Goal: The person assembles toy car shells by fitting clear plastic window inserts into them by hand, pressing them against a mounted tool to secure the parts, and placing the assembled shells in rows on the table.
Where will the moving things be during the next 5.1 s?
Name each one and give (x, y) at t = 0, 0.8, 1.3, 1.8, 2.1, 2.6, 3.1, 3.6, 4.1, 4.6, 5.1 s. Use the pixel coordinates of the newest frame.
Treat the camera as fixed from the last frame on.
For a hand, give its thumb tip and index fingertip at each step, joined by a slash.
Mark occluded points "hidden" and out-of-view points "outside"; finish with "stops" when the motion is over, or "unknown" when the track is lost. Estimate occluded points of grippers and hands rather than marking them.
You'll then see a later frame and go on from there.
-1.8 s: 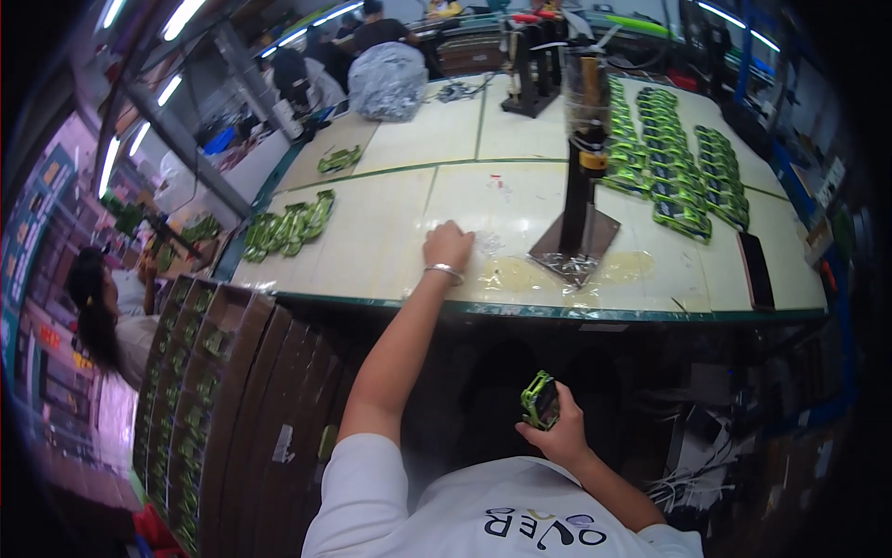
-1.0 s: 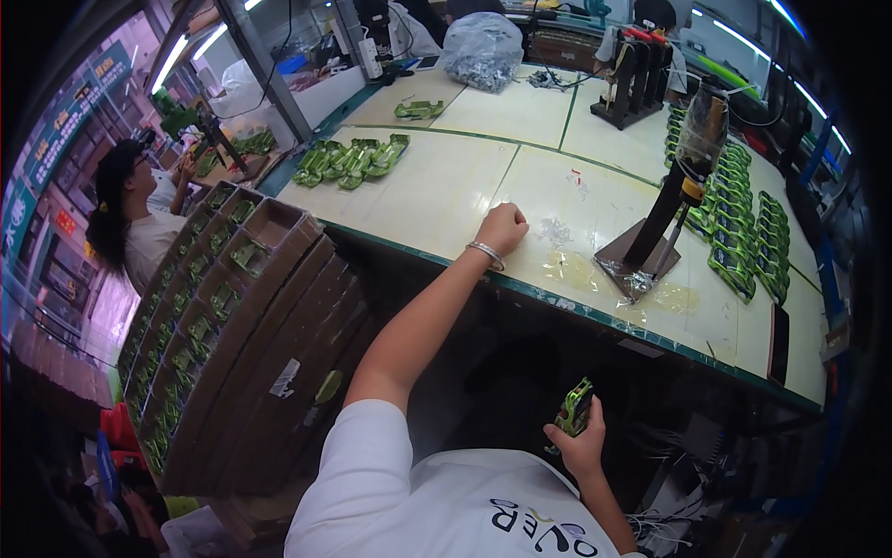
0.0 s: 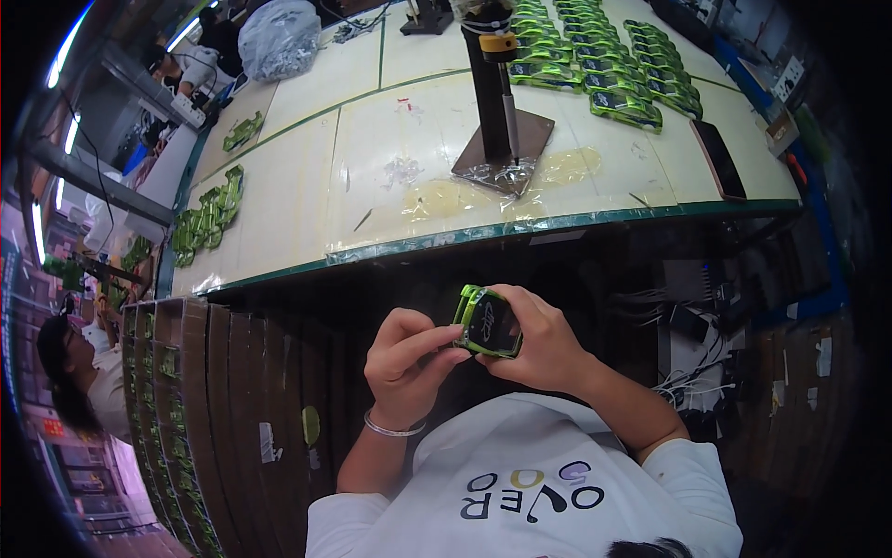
green toy car shell: (488, 322) (484, 323) (502, 323) (509, 321) (493, 346) (484, 357) (493, 357) (501, 355) (523, 339) stops
small clear plastic insert: hidden hidden hidden hidden hidden (635, 151) (636, 135) (601, 220) (542, 301) (533, 309) (535, 313)
left hand: (473, 355)/(456, 326) (465, 354)/(458, 326) (477, 350)/(483, 322) (483, 326)/(481, 302) (451, 328)/(475, 323) (444, 339)/(467, 337) (454, 338)/(476, 339) (466, 337)/(488, 335) (498, 329)/(517, 322) (507, 332)/(518, 323) (513, 330)/(521, 319)
right hand: (487, 357)/(489, 292) (491, 351)/(489, 291) (501, 365)/(498, 308) (503, 352)/(511, 300) (557, 276)/(562, 244) (642, 150)/(640, 147) (639, 136)/(636, 135) (618, 222)/(603, 212) (555, 294)/(545, 286) (544, 315)/(537, 313) (545, 317)/(541, 312)

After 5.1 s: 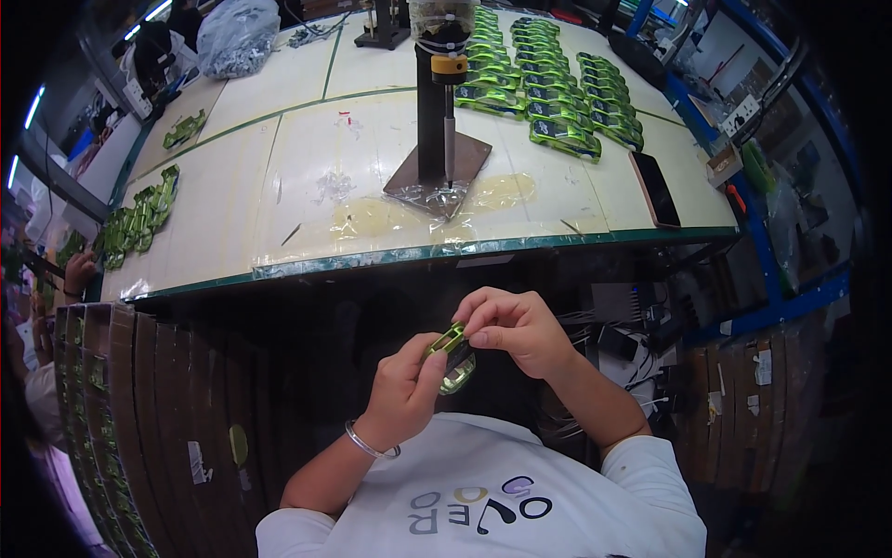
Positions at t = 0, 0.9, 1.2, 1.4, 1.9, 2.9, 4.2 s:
green toy car shell: (453, 359) (455, 360) (459, 363) (448, 334) (452, 342) (473, 231) (485, 229)
left hand: (441, 353)/(449, 342) (446, 360)/(452, 346) (447, 360)/(454, 345) (421, 334)/(441, 318) (444, 371)/(430, 302) (453, 239)/(448, 189) (466, 223)/(452, 190)
right hand: (474, 340)/(470, 335) (477, 346)/(479, 337) (477, 343)/(472, 319) (454, 354)/(465, 290) (446, 374)/(437, 345) (494, 192)/(452, 195) (521, 195)/(466, 196)

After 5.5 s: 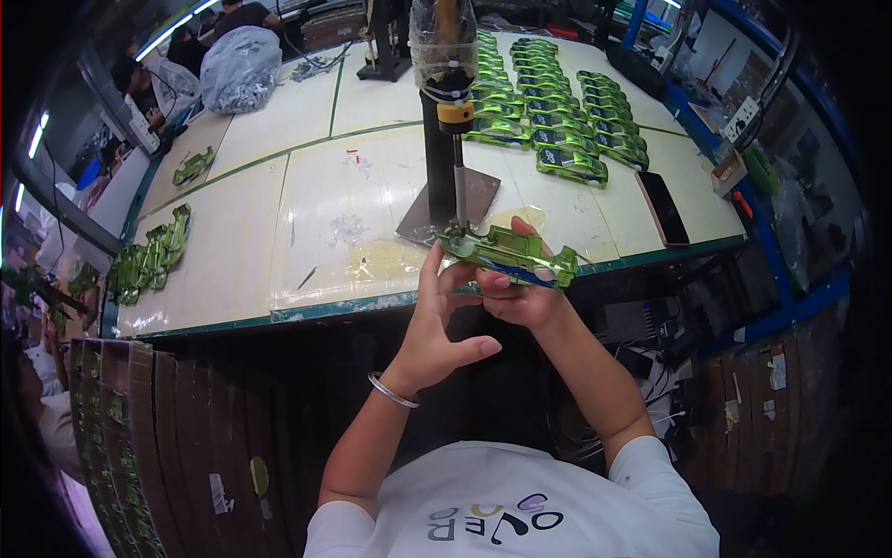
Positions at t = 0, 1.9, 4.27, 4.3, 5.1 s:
green toy car shell: (506, 255) (485, 146) (493, 148) stops
green toy car shell: (178, 234) (178, 234) (457, 394) (457, 393) (466, 386)
left hand: (498, 343)/(442, 237) (290, 320)/(246, 265) (324, 235)/(326, 233) (322, 235)/(323, 232) (304, 261)/(303, 260)
right hand: (517, 219)/(470, 244) (491, 170)/(473, 143) (454, 435)/(467, 380) (454, 435)/(467, 379) (458, 425)/(467, 372)

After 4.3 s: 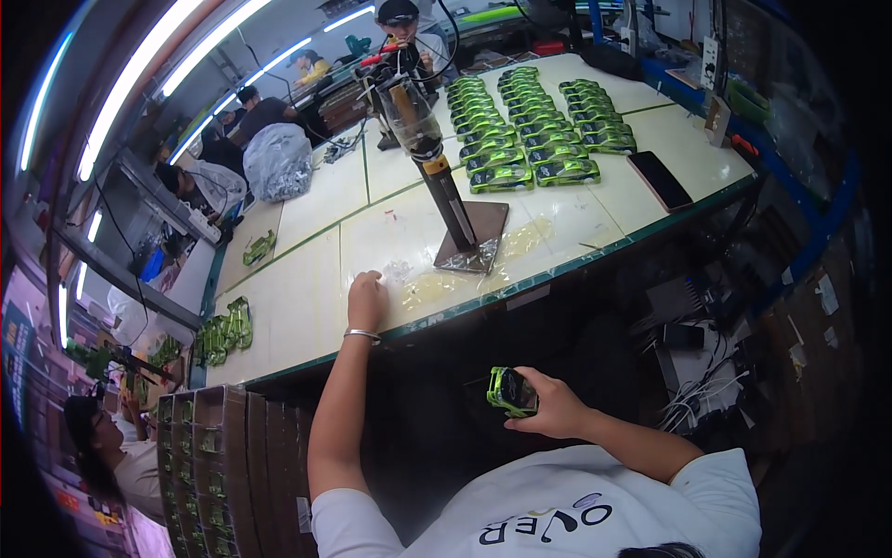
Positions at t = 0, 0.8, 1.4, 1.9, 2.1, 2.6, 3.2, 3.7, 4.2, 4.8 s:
green toy car shell: (511, 392) (513, 376) (513, 336) (510, 343) (510, 344) (517, 344) (500, 360) (507, 386) (499, 387) (490, 404)
small clear plastic insert: hidden hidden (436, 352) (490, 361) (491, 360) hidden hidden hidden hidden hidden
left hand: (378, 284)/(379, 282) (367, 307)/(366, 307) (437, 353)/(430, 340) (497, 374)/(487, 347) (497, 374)/(488, 347) (503, 374)/(499, 348) (470, 361)/(478, 346) (466, 379)/(481, 367) (478, 379)/(491, 367) (484, 369)/(495, 358)
right hand: (509, 425)/(513, 374) (512, 416)/(514, 370) (511, 380)/(516, 324) (512, 379)/(511, 325) (513, 380)/(511, 326) (517, 381)/(515, 333) (507, 380)/(508, 337) (576, 209)/(577, 208) (576, 203)/(577, 202) (588, 190)/(584, 188)

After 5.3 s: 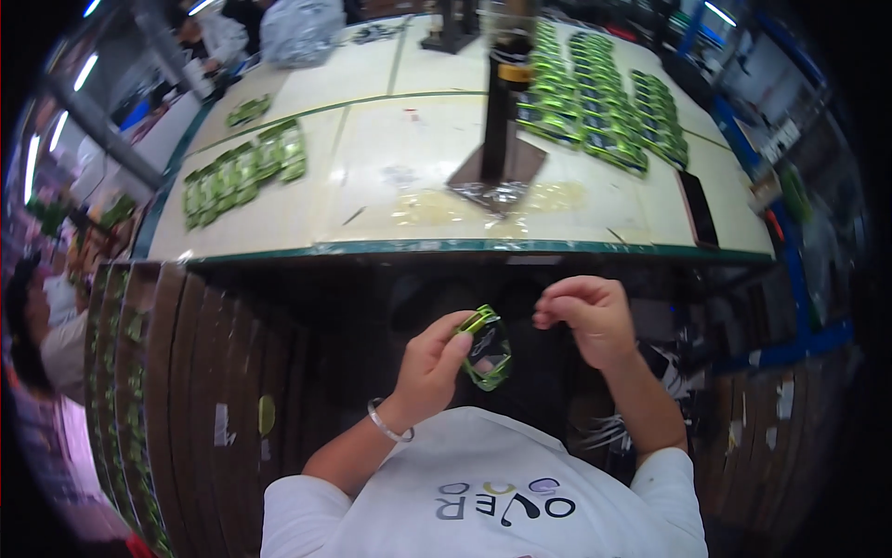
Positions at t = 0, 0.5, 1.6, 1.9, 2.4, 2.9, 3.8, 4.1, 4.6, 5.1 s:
green toy car shell: (485, 347) (503, 348) (489, 321) (498, 336) (529, 292) (530, 232) (537, 227) (534, 224) (541, 226) (539, 230)
small clear plastic insert: (541, 301) (508, 318) hidden hidden hidden hidden hidden hidden hidden hidden
left hand: (468, 336)/(483, 315) (489, 345)/(501, 323) (461, 316)/(481, 298) (486, 355)/(489, 293) (517, 315)/(507, 247) (511, 240)/(506, 195) (516, 230)/(518, 190) (509, 222)/(510, 187) (519, 225)/(512, 196) (514, 269)/(488, 204)
right hand: (554, 301)/(547, 292) (520, 331)/(513, 320) (475, 359)/(473, 321) (485, 369)/(487, 335) (549, 270)/(522, 245) (548, 207)/(516, 195) (557, 202)/(521, 189) (559, 196)/(518, 190) (570, 197)/(530, 196) (556, 201)/(525, 209)

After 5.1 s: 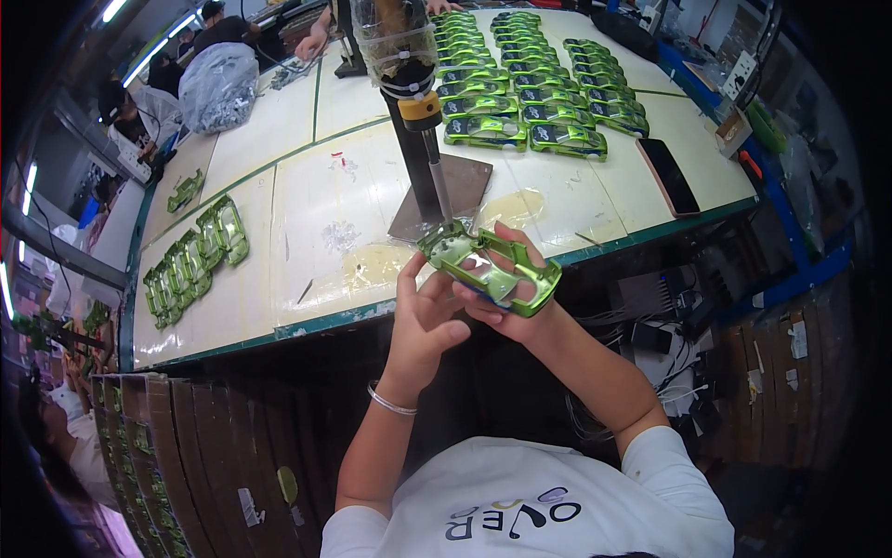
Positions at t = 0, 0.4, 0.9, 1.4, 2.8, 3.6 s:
green toy car shell: (489, 268) (498, 252) (503, 247) (503, 250) (472, 122) (472, 135)
left hand: (469, 325)/(430, 248) (493, 346)/(430, 242) (501, 352)/(431, 239) (501, 358)/(433, 244) (316, 468)/(315, 463) (198, 425)/(201, 422)
right hand: (502, 226)/(469, 248) (507, 210)/(463, 240) (510, 204)/(467, 234) (510, 208)/(469, 240) (464, 145)/(455, 115) (587, 314)/(585, 308)

